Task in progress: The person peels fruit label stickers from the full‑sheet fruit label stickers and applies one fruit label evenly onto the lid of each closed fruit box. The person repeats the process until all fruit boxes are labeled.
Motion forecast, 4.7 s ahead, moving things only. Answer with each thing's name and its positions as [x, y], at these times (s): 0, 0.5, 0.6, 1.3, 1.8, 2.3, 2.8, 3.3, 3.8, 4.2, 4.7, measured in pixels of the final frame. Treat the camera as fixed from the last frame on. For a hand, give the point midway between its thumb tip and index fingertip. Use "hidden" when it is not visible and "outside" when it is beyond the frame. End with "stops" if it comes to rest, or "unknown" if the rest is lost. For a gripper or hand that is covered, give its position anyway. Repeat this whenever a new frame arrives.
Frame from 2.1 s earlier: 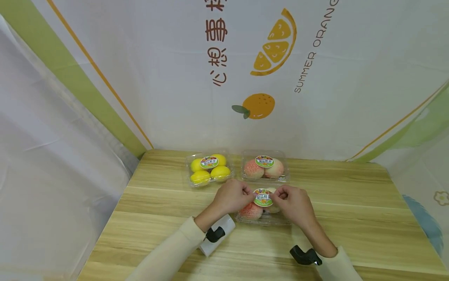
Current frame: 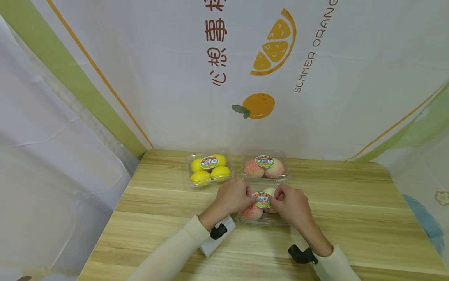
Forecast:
left hand: [249, 200] [250, 201] [250, 201] [247, 198] [252, 200] [257, 218] [252, 216] [244, 214] [232, 206] [232, 210] [235, 212]
right hand: [270, 200] [268, 201] [267, 202] [271, 196] [268, 202] [260, 216] [263, 215] [273, 213] [285, 209] [283, 213] [284, 215]

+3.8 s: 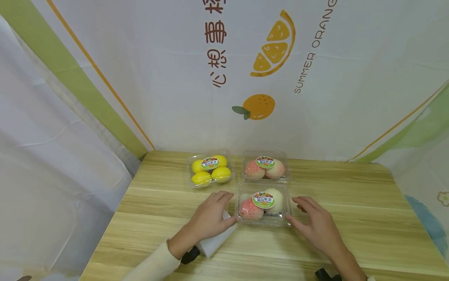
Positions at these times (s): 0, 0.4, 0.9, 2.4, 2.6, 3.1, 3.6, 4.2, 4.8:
oval fruit label sticker: [263, 200] [263, 200] [265, 201] [282, 200] [286, 200] [292, 201] [300, 202] [310, 202] [319, 201]
clear box with a pink and a pale peach: [262, 206] [263, 206] [264, 206] [281, 206] [284, 207] [291, 207] [299, 207] [308, 207] [317, 206]
curled white sticker backing sheet: [216, 236] [216, 236] [217, 236] [221, 236] [223, 235] [227, 233] [230, 233] [227, 232] [226, 231]
left hand: [232, 206] [233, 211] [236, 212] [253, 211] [256, 211] [262, 212] [270, 212] [275, 218] [283, 218]
right hand: [286, 209] [284, 214] [285, 215] [301, 216] [305, 217] [313, 218] [321, 218] [330, 220] [339, 219]

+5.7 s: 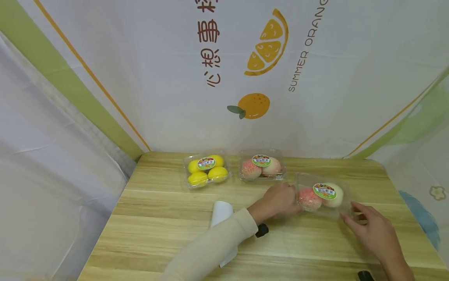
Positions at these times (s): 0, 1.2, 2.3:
oval fruit label sticker: [324, 191] [328, 181] hidden
clear box with a pink and a pale peach: [322, 196] [326, 186] hidden
left hand: [292, 207] [301, 192] unknown
right hand: [345, 209] [347, 199] unknown

